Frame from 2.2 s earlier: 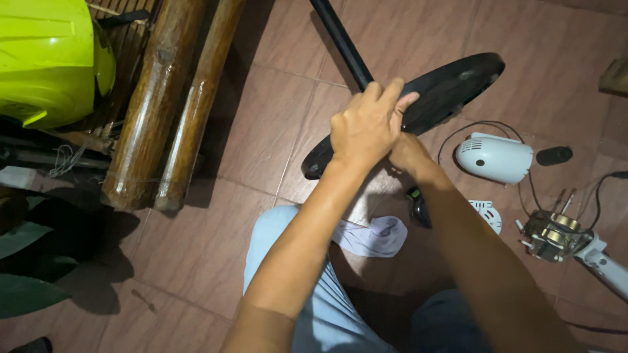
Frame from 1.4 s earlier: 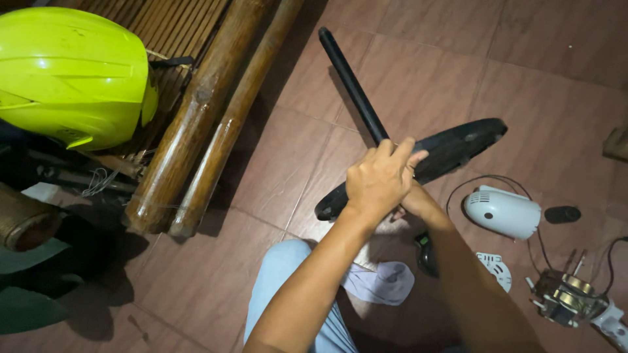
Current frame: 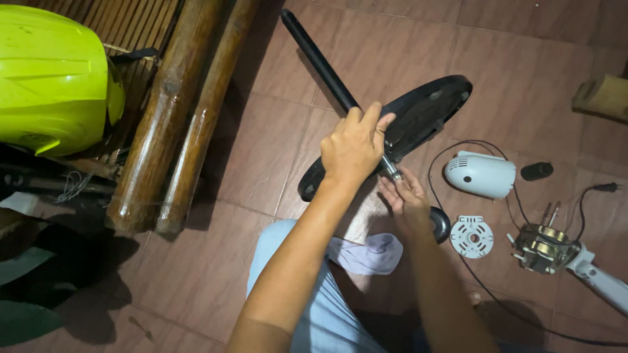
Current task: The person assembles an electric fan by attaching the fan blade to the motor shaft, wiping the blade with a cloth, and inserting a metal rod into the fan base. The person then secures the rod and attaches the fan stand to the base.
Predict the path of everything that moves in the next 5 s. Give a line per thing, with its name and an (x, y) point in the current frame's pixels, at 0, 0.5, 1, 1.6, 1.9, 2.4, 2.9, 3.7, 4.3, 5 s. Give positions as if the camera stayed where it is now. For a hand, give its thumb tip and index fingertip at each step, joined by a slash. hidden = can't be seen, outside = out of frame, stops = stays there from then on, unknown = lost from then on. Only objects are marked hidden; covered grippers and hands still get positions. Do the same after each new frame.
black round fan base with pole: (392, 129) (393, 131) (394, 132) (396, 137) (382, 136) (391, 137) (400, 143) (399, 143) (393, 142) (388, 145)
chrome metal rod: (391, 168) (392, 171) (427, 192) (531, 163) (429, 142) (431, 112) (422, 149) (427, 171) (424, 181) (433, 193)
left hand: (391, 118)/(378, 109) (390, 118)/(377, 109) (391, 114)/(378, 106) (394, 116)/(379, 104) (383, 116)/(380, 89) (378, 143)/(406, 110) (393, 139)/(391, 94) (381, 138)/(404, 98) (373, 141)/(401, 105) (381, 142)/(405, 107)
right hand: (402, 182)/(399, 172) (407, 179)/(397, 169) (474, 240)/(460, 229) (513, 249)/(504, 231) (459, 232)/(446, 206) (425, 207)/(419, 191) (438, 223)/(429, 209) (444, 245)/(435, 234) (405, 169)/(415, 143) (401, 127)/(421, 116)

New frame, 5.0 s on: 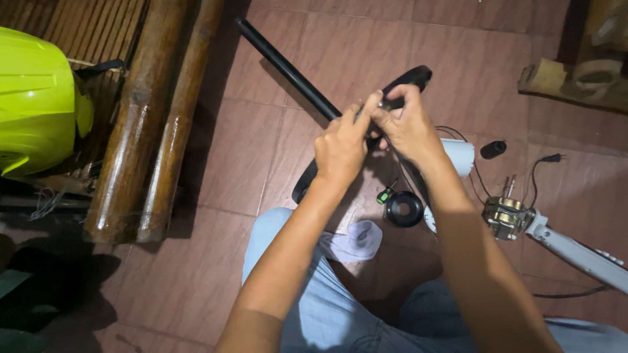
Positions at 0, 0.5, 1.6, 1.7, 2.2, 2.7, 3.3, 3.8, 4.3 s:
black round fan base with pole: (365, 129) (365, 129) (364, 116) stops
chrome metal rod: (408, 172) (409, 178) (379, 173) (378, 176) (379, 180) (381, 194) (374, 167) (384, 176) (389, 173)
left hand: (358, 128)/(376, 93) (356, 130)/(377, 92) (349, 114)/(351, 89) (349, 115)/(351, 89) (351, 115)/(353, 91) (354, 115)/(355, 89) stops
right hand: (375, 114)/(392, 102) (383, 123)/(386, 113) (362, 147)/(363, 148) (357, 144)/(361, 147) (358, 144)/(358, 144) (356, 146)/(359, 137) (360, 152)/(362, 135) (357, 148)/(364, 136) (402, 206)/(405, 206)

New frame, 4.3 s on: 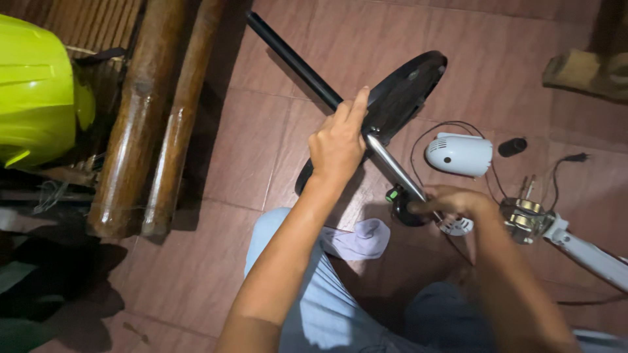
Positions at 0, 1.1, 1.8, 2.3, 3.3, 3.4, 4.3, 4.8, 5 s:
black round fan base with pole: (374, 118) (380, 127) (392, 131) (379, 120) (378, 116) stops
chrome metal rod: (398, 173) (403, 178) (388, 165) (376, 148) (373, 145) (376, 142) hidden hidden hidden
left hand: (360, 115)/(366, 87) (366, 118)/(374, 92) (377, 130)/(391, 101) (364, 119)/(374, 90) (360, 122)/(369, 91) (359, 122)/(368, 92) (364, 130)/(369, 95) stops
right hand: (412, 208)/(415, 207) (434, 210)/(425, 203) (391, 171)/(385, 171) (380, 161)/(382, 153) (364, 148)/(361, 153) (370, 148)/(367, 157) (369, 140)/(361, 133) (362, 139)/(358, 141) (366, 142)/(358, 135)

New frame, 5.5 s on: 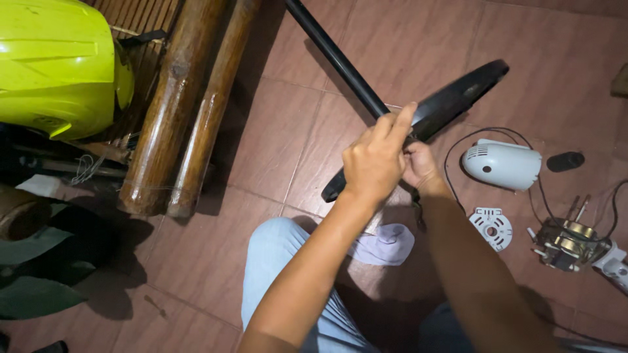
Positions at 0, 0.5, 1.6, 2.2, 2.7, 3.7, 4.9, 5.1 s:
black round fan base with pole: (418, 125) (414, 131) (387, 150) (363, 161) (373, 113) (396, 78) (387, 143) (387, 135)
left hand: (397, 138)/(412, 104) (397, 135)/(404, 108) (337, 107)/(327, 90) (301, 132)/(290, 116) (281, 105)/(264, 86) (263, 96)/(236, 56) (314, 131)/(297, 104) (303, 125)/(288, 98)
right hand: (399, 142)/(390, 132) (404, 171)/(396, 168) (412, 206)/(414, 195) (404, 207)/(380, 208) (437, 177)/(426, 175) (481, 171)/(477, 167) (452, 185)/(455, 186) (458, 181)/(457, 193)

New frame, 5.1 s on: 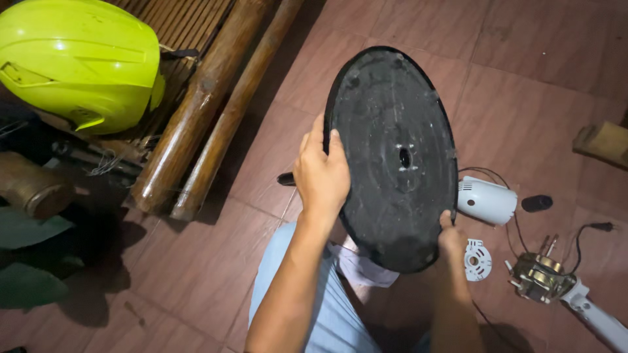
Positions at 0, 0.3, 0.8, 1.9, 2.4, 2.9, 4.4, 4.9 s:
black round fan base with pole: (391, 160) (390, 168) (380, 184) (377, 162) (379, 164) (410, 155) (429, 145) (453, 143)
chrome metal rod: hidden hidden hidden hidden hidden hidden (252, 203) (273, 177)
left hand: (334, 134)/(325, 112) (360, 135)/(343, 112) (368, 146)/(351, 125) (369, 121)/(353, 112) (265, 213)/(269, 216) (248, 205)/(254, 208) (257, 197)/(262, 202) (278, 177)/(279, 179)
right hand: (445, 212)/(443, 224) (427, 216)/(416, 222) (399, 229)/(391, 235) (367, 206)/(382, 169) (379, 194)/(387, 192) (425, 176)/(427, 167) (482, 143)/(521, 117) (535, 145)/(581, 126)

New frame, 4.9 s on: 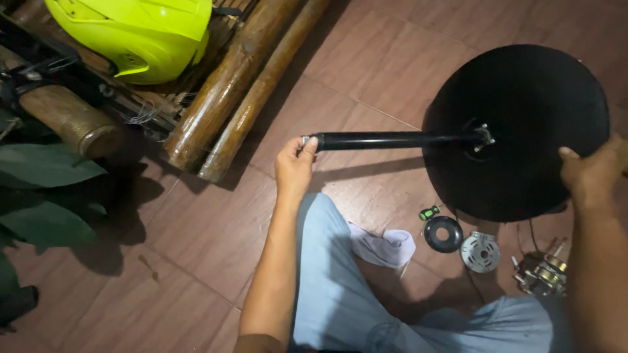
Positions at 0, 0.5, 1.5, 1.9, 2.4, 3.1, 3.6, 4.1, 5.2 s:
black round fan base with pole: (491, 135) (468, 134) (363, 159) (361, 163) (363, 160) (376, 166) (383, 176) (383, 178) (392, 175)
chrome metal rod: (307, 142) hidden hidden hidden hidden hidden (415, 39) (411, 26) (411, 27)
left hand: (313, 143)/(311, 145) (281, 117)/(282, 120) (319, 42)/(303, 41) (358, 40)/(342, 42) (364, 37)/(346, 46) (389, 62)/(375, 62) outside outside (411, 68)/(407, 58)
right hand: (565, 152)/(615, 139) (528, 138)/(565, 123) (412, 161)/(415, 165) (406, 168)/(409, 174) (412, 152)/(409, 159) (369, 95)/(378, 57) (367, 97)/(380, 72) (370, 70)/(381, 48) (495, 143)/(491, 139)

